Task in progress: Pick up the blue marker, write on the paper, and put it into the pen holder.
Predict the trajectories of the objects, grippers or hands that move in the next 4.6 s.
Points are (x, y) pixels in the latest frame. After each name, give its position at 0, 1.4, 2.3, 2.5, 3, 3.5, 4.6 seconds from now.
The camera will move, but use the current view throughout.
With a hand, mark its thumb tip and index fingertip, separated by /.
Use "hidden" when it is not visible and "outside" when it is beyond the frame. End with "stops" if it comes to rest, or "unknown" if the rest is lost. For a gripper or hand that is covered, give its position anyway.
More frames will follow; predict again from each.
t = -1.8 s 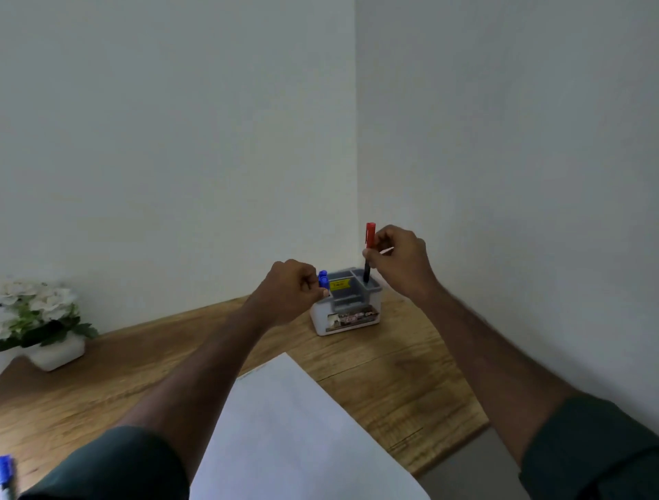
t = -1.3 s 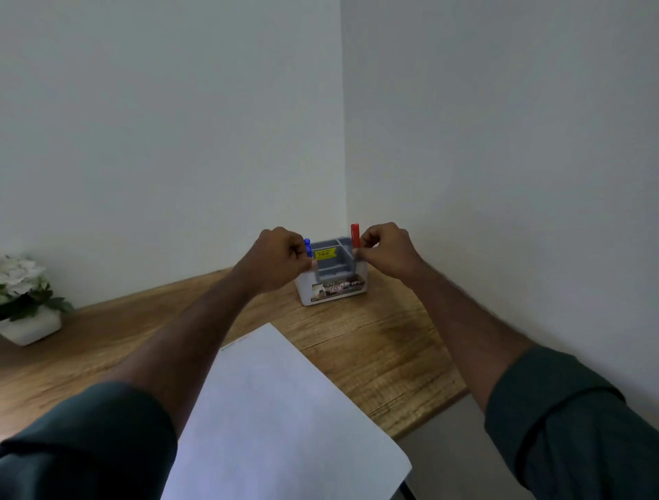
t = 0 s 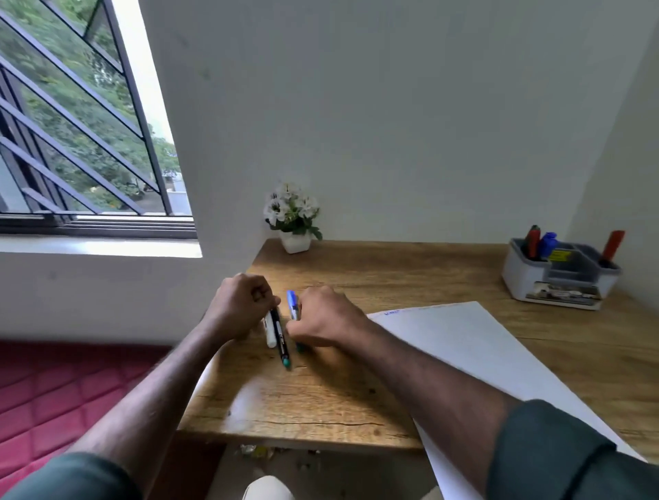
blue-capped marker: (295, 318) (483, 272) (501, 276) (525, 273) (504, 290) stops
left hand: (276, 300)/(268, 304) (438, 281)/(467, 275) (440, 288)/(468, 284) (418, 277)/(432, 285) (416, 311)/(392, 302) stops
right hand: (291, 328)/(304, 323) (454, 265)/(477, 277) (491, 267)/(474, 275) (517, 258)/(495, 272) (472, 297)/(475, 304) (470, 295)/(476, 306) (471, 295)/(481, 306)

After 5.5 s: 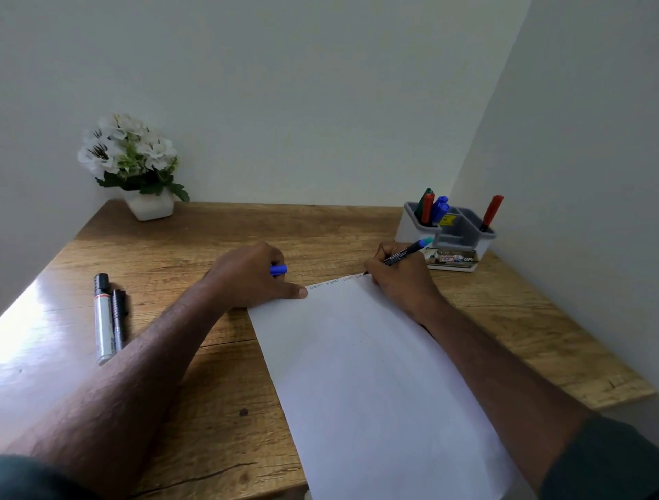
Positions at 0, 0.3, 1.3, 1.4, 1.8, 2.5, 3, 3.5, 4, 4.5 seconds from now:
blue-capped marker: (401, 256) (401, 255) (388, 259) (387, 260) (361, 267) (373, 234) (525, 158) (507, 207) (500, 218) (500, 218)
left hand: (307, 289)/(278, 281) (307, 288)/(278, 281) (314, 264)/(318, 264) (315, 264)/(319, 265) (325, 272)/(330, 275) (342, 251)/(339, 255) (443, 197)/(429, 206) (459, 197)/(451, 205) (452, 184)/(442, 191) (214, 242)/(187, 254)
right hand: (369, 265)/(376, 275) (370, 265)/(378, 275) (358, 258)/(361, 265) (358, 258)/(359, 266) (338, 270)/(345, 272) (352, 246)/(346, 239) (550, 169)/(520, 170) (521, 197)/(510, 187) (504, 154)/(485, 153) (268, 263)/(257, 266)

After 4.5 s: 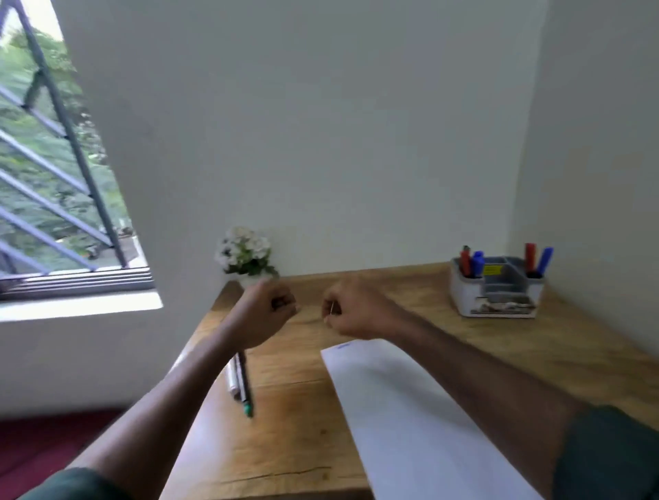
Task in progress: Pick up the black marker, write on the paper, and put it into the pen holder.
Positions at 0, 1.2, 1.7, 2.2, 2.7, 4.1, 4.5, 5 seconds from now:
thin black marker with green end: (244, 381) (281, 319) (367, 306) (394, 294) (395, 338) (354, 339) stops
left hand: (295, 306)/(278, 315) (276, 321)/(282, 311) (349, 323)/(368, 317) (334, 321)/(348, 312) (338, 348)/(322, 337) (332, 352)/(319, 341) stops
right hand: (333, 318)/(325, 321) (305, 317)/(307, 321) (355, 287)/(373, 307) (389, 282)/(370, 289) (371, 343)/(370, 344) (327, 351)/(345, 361) (328, 351)/(348, 359) (326, 350)/(350, 356)

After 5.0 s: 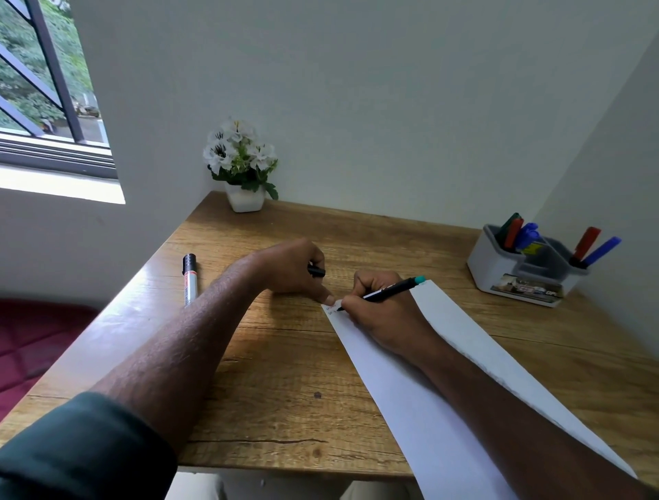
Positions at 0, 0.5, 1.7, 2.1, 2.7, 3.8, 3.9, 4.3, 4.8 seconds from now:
thin black marker with green end: (384, 292) (385, 291) (428, 261) (419, 266) (419, 264) (582, 174) (632, 175) (611, 227) (596, 248)
left hand: (336, 300)/(322, 284) (334, 300)/(322, 284) (341, 253)/(348, 249) (358, 263)/(364, 261) (379, 264)/(388, 266) (479, 232)/(466, 250) (495, 234)/(477, 251) stops
right hand: (334, 298)/(360, 311) (341, 296)/(360, 309) (399, 253)/(399, 259) (400, 262)/(401, 266) (392, 261)/(401, 265) (611, 193)/(585, 181) (655, 183)/(643, 165) (639, 218)/(623, 215) (618, 221)/(605, 216)

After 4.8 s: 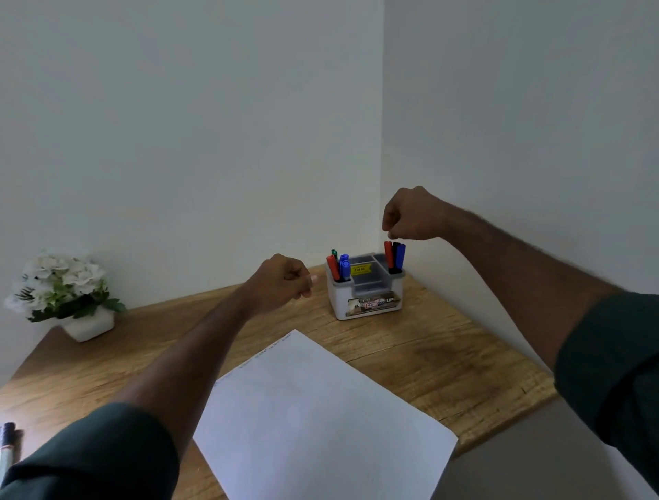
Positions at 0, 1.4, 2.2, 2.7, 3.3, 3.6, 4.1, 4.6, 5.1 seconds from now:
white marker with black cap: (6, 454) (39, 438) (224, 342) (273, 343) (244, 369) (243, 365) (241, 365) (242, 364) (247, 360)
left hand: (315, 277)/(308, 291) (2, 434)/(14, 416) (182, 371)/(199, 382) (198, 382)/(185, 378) (199, 395)/(177, 385) (193, 397)/(173, 387) stops
right hand: (397, 232)/(390, 230) (23, 454)/(47, 439) (186, 344)/(198, 360) (234, 338)/(233, 362) (200, 388)/(216, 387) (211, 387)/(221, 391) (209, 388)/(222, 393) (211, 386)/(225, 389) (215, 383)/(231, 384)

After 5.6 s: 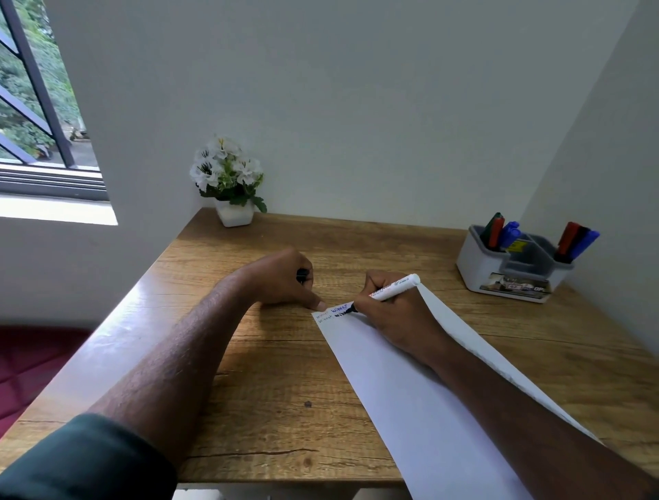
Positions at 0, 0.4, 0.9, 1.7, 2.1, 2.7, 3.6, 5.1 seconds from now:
white marker with black cap: (384, 293) (385, 291) (408, 281) (385, 283) (386, 281) (395, 258) (591, 214) hidden
white sheet of paper: (435, 390) (435, 390) (435, 390) (435, 390) (435, 390) (435, 390) (435, 390) (403, 363)
left hand: (326, 307)/(310, 295) (325, 308)/(309, 296) (327, 267)/(338, 269) (339, 279)/(349, 275) (343, 281)/(349, 276) (356, 266)/(362, 258) (467, 233)/(467, 239) (365, 325)/(350, 292)
right hand: (357, 301)/(373, 307) (357, 298)/(379, 308) (376, 279)/(385, 283) (378, 278)/(378, 283) (374, 275)/(383, 285) (365, 268)/(366, 259) (597, 199)/(601, 203) (411, 321)/(409, 303)

